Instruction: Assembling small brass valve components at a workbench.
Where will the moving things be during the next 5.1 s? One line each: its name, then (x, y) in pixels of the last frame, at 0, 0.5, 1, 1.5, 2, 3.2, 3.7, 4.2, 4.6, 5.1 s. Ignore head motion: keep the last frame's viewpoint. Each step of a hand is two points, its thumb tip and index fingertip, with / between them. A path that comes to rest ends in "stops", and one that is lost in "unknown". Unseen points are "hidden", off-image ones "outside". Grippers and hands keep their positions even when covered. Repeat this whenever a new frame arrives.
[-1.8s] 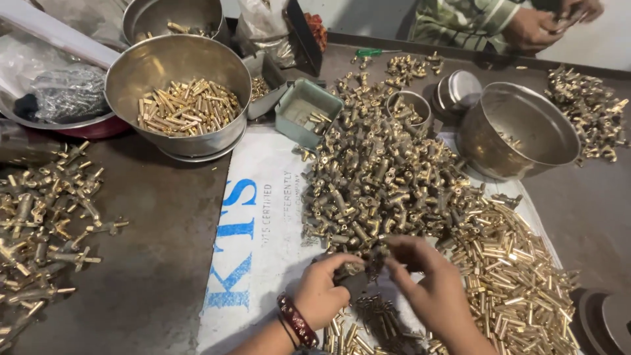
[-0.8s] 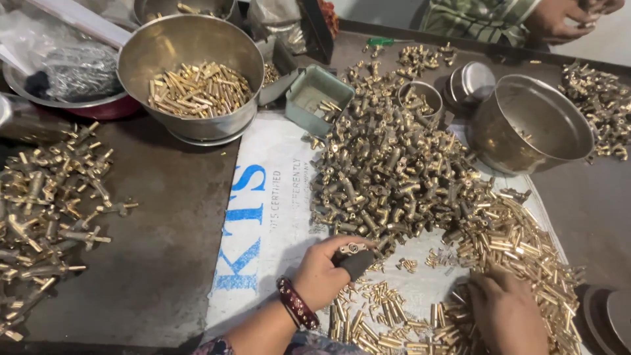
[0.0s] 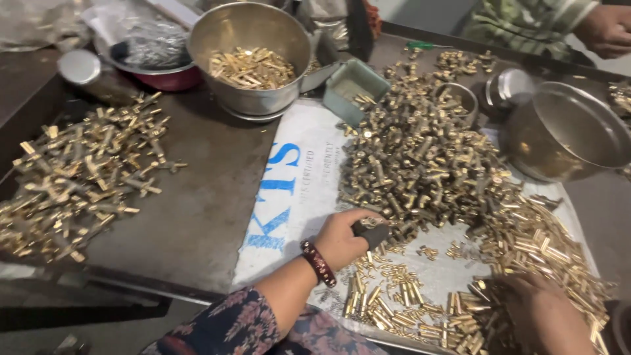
brass valve body: (372, 223) (367, 211) (374, 220) (415, 176) (405, 222) (416, 232) (416, 237) (405, 250) (406, 254) hidden
small brass pin: hidden hidden hidden (441, 173) (426, 217) (434, 224) (426, 224) hidden hidden hidden
left hand: (369, 237)/(382, 220) (376, 222)/(381, 207) (381, 231)/(387, 219) (408, 197)/(422, 179) (406, 238)/(415, 222) (418, 247)/(417, 229) (417, 252)/(416, 231) (418, 229)/(423, 244) stops
right hand: (508, 296)/(498, 274) (493, 285)/(495, 265) (436, 243)/(434, 233) (456, 181)/(450, 166) (443, 213)/(439, 200) (443, 217)/(441, 208) (444, 221)/(445, 206) (428, 239)/(429, 220) (421, 243)/(425, 214) (553, 268)/(548, 238)

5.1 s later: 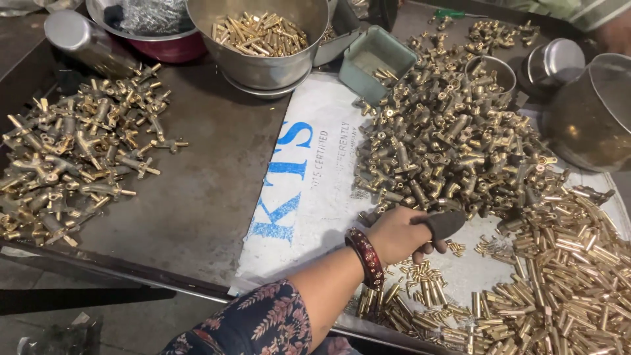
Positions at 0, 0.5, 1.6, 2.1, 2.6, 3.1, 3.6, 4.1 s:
brass valve body: hidden hidden hidden hidden hidden (424, 256) (425, 251) (414, 244)
left hand: (444, 226)/(443, 244) (446, 226)/(444, 244) (438, 228)/(443, 240) (445, 234)/(452, 244) (450, 220)/(444, 244) (434, 237)/(441, 251) (437, 227)/(440, 251) (424, 206)/(432, 242)
right hand: (596, 272)/(592, 238) (570, 263)/(568, 241) (549, 241)/(545, 225) unknown

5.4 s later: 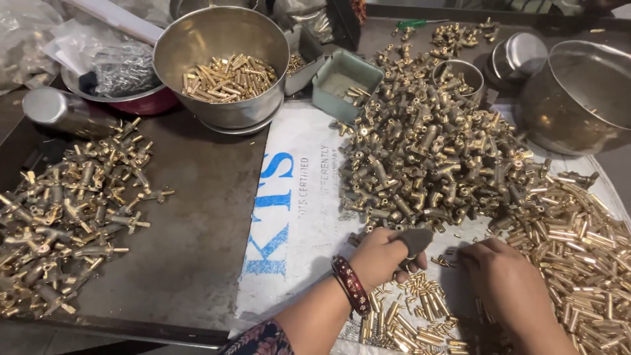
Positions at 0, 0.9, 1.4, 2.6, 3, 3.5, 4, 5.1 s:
left hand: (420, 237)/(423, 260) (410, 228)/(419, 244) (410, 236)/(422, 248) (406, 228)/(415, 263) (417, 238)/(424, 270) (402, 228)/(413, 248) (406, 239)/(417, 251) (401, 221)/(404, 252)
right hand: (466, 259)/(462, 249) (427, 262)/(434, 251) (437, 264)/(444, 253) (464, 270)/(454, 249) (448, 257)/(453, 248) (419, 265)/(419, 253) (421, 264)/(425, 251) (466, 226)/(471, 211)

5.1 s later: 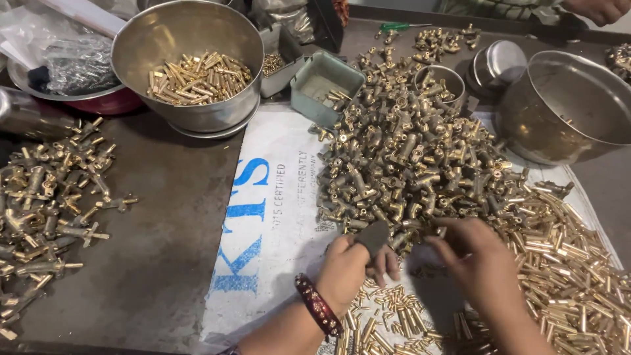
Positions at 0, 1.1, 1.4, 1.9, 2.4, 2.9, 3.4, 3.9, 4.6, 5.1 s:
brass valve body: hidden (366, 234) (385, 251) (400, 279) (383, 249) (400, 269) (399, 283) (384, 280) (384, 269) (382, 264)
left hand: (376, 232)/(380, 264) (380, 250)/(384, 225) (392, 269)/(408, 251) (404, 297)/(419, 280) (383, 270)/(406, 244) (396, 288)/(411, 272) (409, 302)/(418, 287) (396, 255)/(400, 284) (374, 255)/(389, 265) (390, 262)/(387, 285)
right hand: (441, 237)/(446, 221) (423, 318)/(426, 298) (428, 320)/(428, 299) (420, 289)/(425, 278) (504, 258)/(497, 244) (460, 267)/(456, 245) (429, 278)/(425, 268) (455, 245)/(454, 236) (401, 284)/(404, 271) (430, 253)/(430, 243)

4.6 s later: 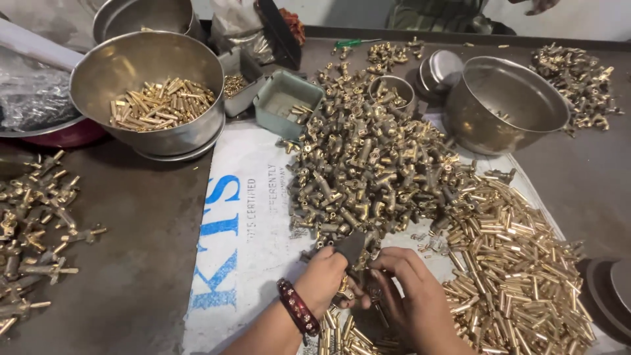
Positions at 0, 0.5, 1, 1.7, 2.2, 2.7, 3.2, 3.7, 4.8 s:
brass valve body: (361, 266) (358, 261) (354, 256) (353, 244) (365, 270) (363, 269) (360, 267) (373, 279) (355, 277)
left hand: (350, 253)/(365, 262) (364, 258)/(364, 281) (372, 265)/(369, 257) (364, 255)/(369, 247) (371, 287)/(382, 281) (374, 276)/(370, 254) (368, 283)/(379, 271) (377, 296)/(389, 281) (360, 252)/(372, 271)
right hand: (377, 278)/(378, 265) (402, 246)/(402, 237) (401, 246)/(405, 237) (385, 251)/(386, 239) (395, 277)/(389, 268) (402, 264)/(407, 244) (457, 245)/(462, 236) (406, 272)/(398, 261) (407, 267)/(402, 252)

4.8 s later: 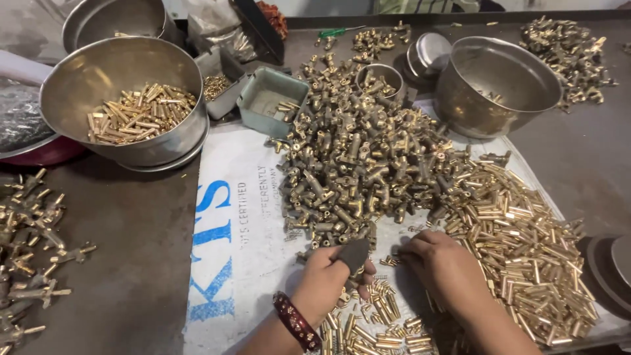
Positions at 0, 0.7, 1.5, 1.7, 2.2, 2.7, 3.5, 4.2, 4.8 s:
brass valve body: (355, 273) (354, 285) (361, 284) (359, 279) (355, 265) (350, 251) (357, 246) (370, 264) (378, 286)
small brass pin: hidden hidden hidden hidden hidden hidden hidden (396, 259) (391, 279)
left hand: (358, 248)/(371, 266) (355, 256)/(370, 263) (362, 254)/(382, 265) (380, 277)/(384, 284) (377, 269)/(385, 262) (359, 259)/(370, 240) (362, 261)/(374, 244) (369, 281)/(382, 260) (387, 307)/(395, 287)
right hand: (407, 260)/(401, 244) (373, 284)/(377, 273) (378, 291)/(387, 282) (443, 208)/(454, 206) (411, 245)/(409, 231) (380, 284)/(384, 274) (414, 261)/(414, 254) (415, 268)/(407, 254) (396, 287)/(396, 276)

